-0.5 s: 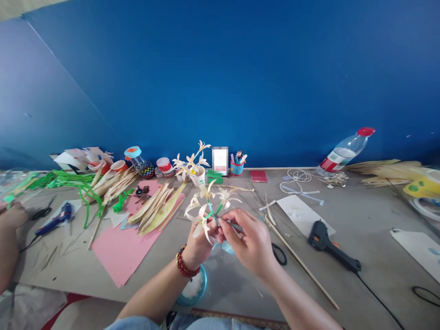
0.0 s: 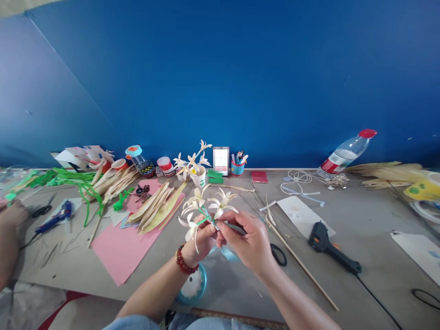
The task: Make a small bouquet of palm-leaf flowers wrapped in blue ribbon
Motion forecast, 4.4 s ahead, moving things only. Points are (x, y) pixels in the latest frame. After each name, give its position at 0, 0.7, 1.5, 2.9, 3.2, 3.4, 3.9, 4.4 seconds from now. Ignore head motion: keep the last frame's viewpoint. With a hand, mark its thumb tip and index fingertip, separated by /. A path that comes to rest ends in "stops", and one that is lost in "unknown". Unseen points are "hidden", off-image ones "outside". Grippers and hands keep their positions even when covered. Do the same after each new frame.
palm-leaf flower bouquet with blue ribbon: (206, 214) (204, 217) (202, 221) (221, 231) (226, 228) (227, 226) (233, 211) (232, 203)
left hand: (214, 226)/(218, 228) (212, 228)/(216, 238) (208, 232)/(212, 250) (217, 242)/(216, 249) (222, 239)/(225, 248) (222, 237)/(227, 247) (229, 223)/(229, 229) (229, 218)/(227, 222)
right hand: (220, 225)/(219, 226) (220, 227)/(214, 228) (211, 227)/(215, 234) (225, 244)/(226, 247) unknown

